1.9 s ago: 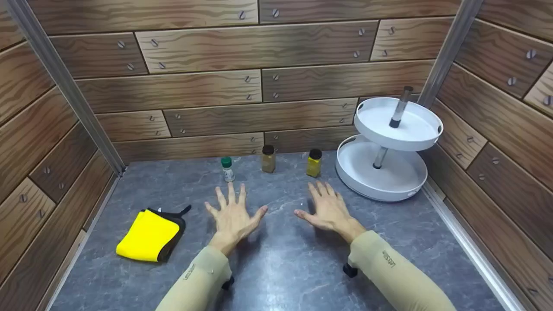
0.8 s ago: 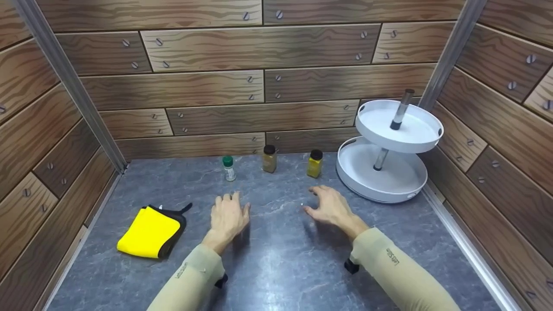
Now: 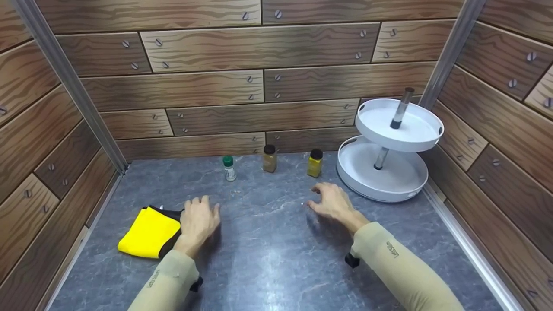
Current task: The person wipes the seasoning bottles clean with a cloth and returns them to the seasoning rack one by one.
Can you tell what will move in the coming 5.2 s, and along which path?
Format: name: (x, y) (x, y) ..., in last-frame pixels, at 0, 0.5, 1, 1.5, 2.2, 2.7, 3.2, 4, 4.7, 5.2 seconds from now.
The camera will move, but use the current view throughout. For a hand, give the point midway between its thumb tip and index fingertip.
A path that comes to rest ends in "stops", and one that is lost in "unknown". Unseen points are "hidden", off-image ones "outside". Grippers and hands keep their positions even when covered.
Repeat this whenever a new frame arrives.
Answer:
yellow cloth with black trim: (151, 232) (151, 232) (151, 232) (151, 232) (166, 220) (167, 216) (168, 212) (170, 204) (185, 197) (204, 193)
yellow seasoning bottle with black cap: (314, 163) (314, 163) (314, 163) (314, 163) (314, 163) (314, 162) (314, 163) (317, 167) (311, 175) (305, 183)
left hand: (223, 205) (201, 207) (176, 216) (156, 222) (147, 234) (148, 232) (147, 231) (155, 214) (181, 200) (203, 194)
right hand: (318, 199) (321, 192) (327, 183) (327, 176) (327, 169) (324, 168) (324, 167) (326, 172) (320, 179) (313, 187)

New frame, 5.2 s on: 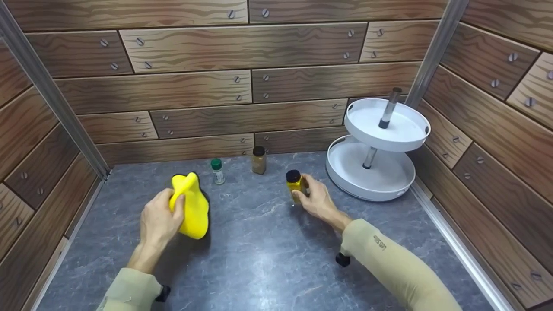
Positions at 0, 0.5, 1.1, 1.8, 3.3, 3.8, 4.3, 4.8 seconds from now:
yellow cloth with black trim: (193, 206) (216, 204) (232, 200) (251, 207) (258, 198) stops
yellow seasoning bottle with black cap: (296, 185) (286, 194) (275, 203) (264, 209) (268, 213) (273, 207) (270, 214) (269, 211)
left hand: (191, 199) (216, 195) (236, 192) (259, 199) (266, 206) stops
right hand: (304, 188) (295, 195) (284, 204) (273, 211) stops

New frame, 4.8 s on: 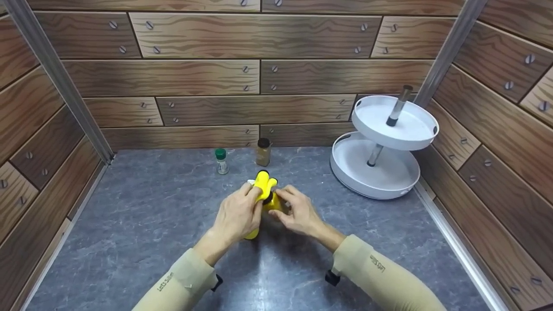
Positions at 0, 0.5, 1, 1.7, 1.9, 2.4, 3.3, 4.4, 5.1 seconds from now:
yellow cloth with black trim: (263, 189) (259, 207) (259, 205) (265, 202) (265, 212) (267, 213) (265, 215) stops
yellow seasoning bottle with black cap: (272, 203) (277, 200) (273, 201) (278, 194) (279, 191) (279, 195) (280, 189) (275, 202) (281, 202)
right hand: (280, 205) (284, 201) (282, 201) (286, 196) (287, 193) (286, 195) (288, 190) (283, 202) (289, 202)

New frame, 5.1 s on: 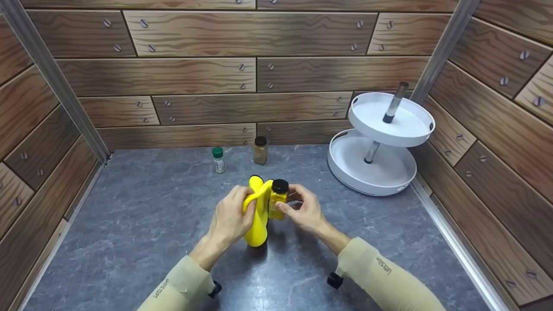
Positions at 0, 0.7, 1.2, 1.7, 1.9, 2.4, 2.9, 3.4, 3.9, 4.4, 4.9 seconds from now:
yellow cloth with black trim: (258, 212) (250, 206) (248, 205) (249, 206) (248, 206) (249, 207) (251, 207) (253, 206) (257, 204) stops
yellow seasoning bottle with black cap: (278, 200) (284, 212) (284, 217) (284, 217) (284, 217) (285, 217) (287, 217) (287, 217) (282, 203) (275, 199) (275, 195)
left hand: (263, 200) (254, 195) (252, 196) (253, 196) (252, 196) (253, 196) (255, 197) (258, 195) (262, 194) (267, 193) (272, 202)
right hand: (287, 200) (293, 212) (292, 217) (293, 214) (292, 215) (290, 219) (292, 220) (291, 220) (287, 205) (279, 200) (280, 194)

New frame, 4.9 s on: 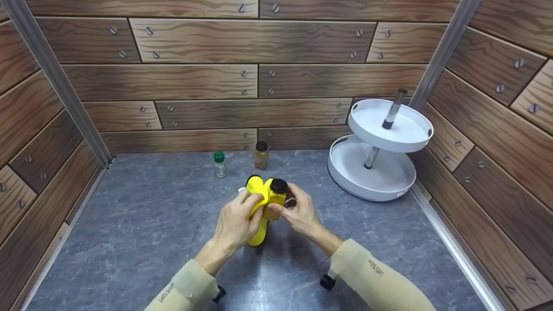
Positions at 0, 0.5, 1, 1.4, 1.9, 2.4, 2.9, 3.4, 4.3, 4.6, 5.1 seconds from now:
yellow cloth with black trim: (260, 207) (265, 223) (264, 213) (263, 206) (263, 214) (265, 217) (264, 208) (264, 213) (264, 225) (258, 219) (252, 216)
yellow seasoning bottle with black cap: (276, 200) (280, 192) (278, 200) (277, 201) (280, 191) (281, 193) (278, 202) (280, 199) (283, 193) (287, 195) (290, 203)
left hand: (273, 206) (276, 219) (274, 205) (274, 201) (274, 210) (276, 210) (275, 202) (276, 210) (272, 216) (265, 210) (258, 207)
right hand: (281, 198) (284, 193) (281, 201) (280, 201) (284, 191) (286, 193) (281, 202) (284, 198) (287, 193) (292, 196) (296, 205)

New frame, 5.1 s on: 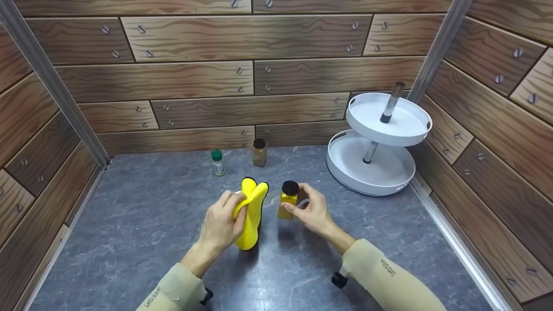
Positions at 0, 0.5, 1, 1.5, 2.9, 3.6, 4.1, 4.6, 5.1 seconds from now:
yellow cloth with black trim: (251, 214) (250, 215) (250, 215) (253, 215) (252, 216) (257, 215) (259, 215) (260, 221) (262, 219)
yellow seasoning bottle with black cap: (289, 200) (288, 215) (287, 220) (287, 220) (284, 217) (276, 207) (273, 206) (277, 199) (276, 199)
left hand: (256, 205) (257, 206) (257, 207) (259, 207) (257, 206) (262, 204) (269, 206) (272, 217) (271, 211)
right hand: (294, 202) (295, 216) (294, 223) (294, 221) (291, 219) (284, 211) (281, 210) (283, 203) (282, 203)

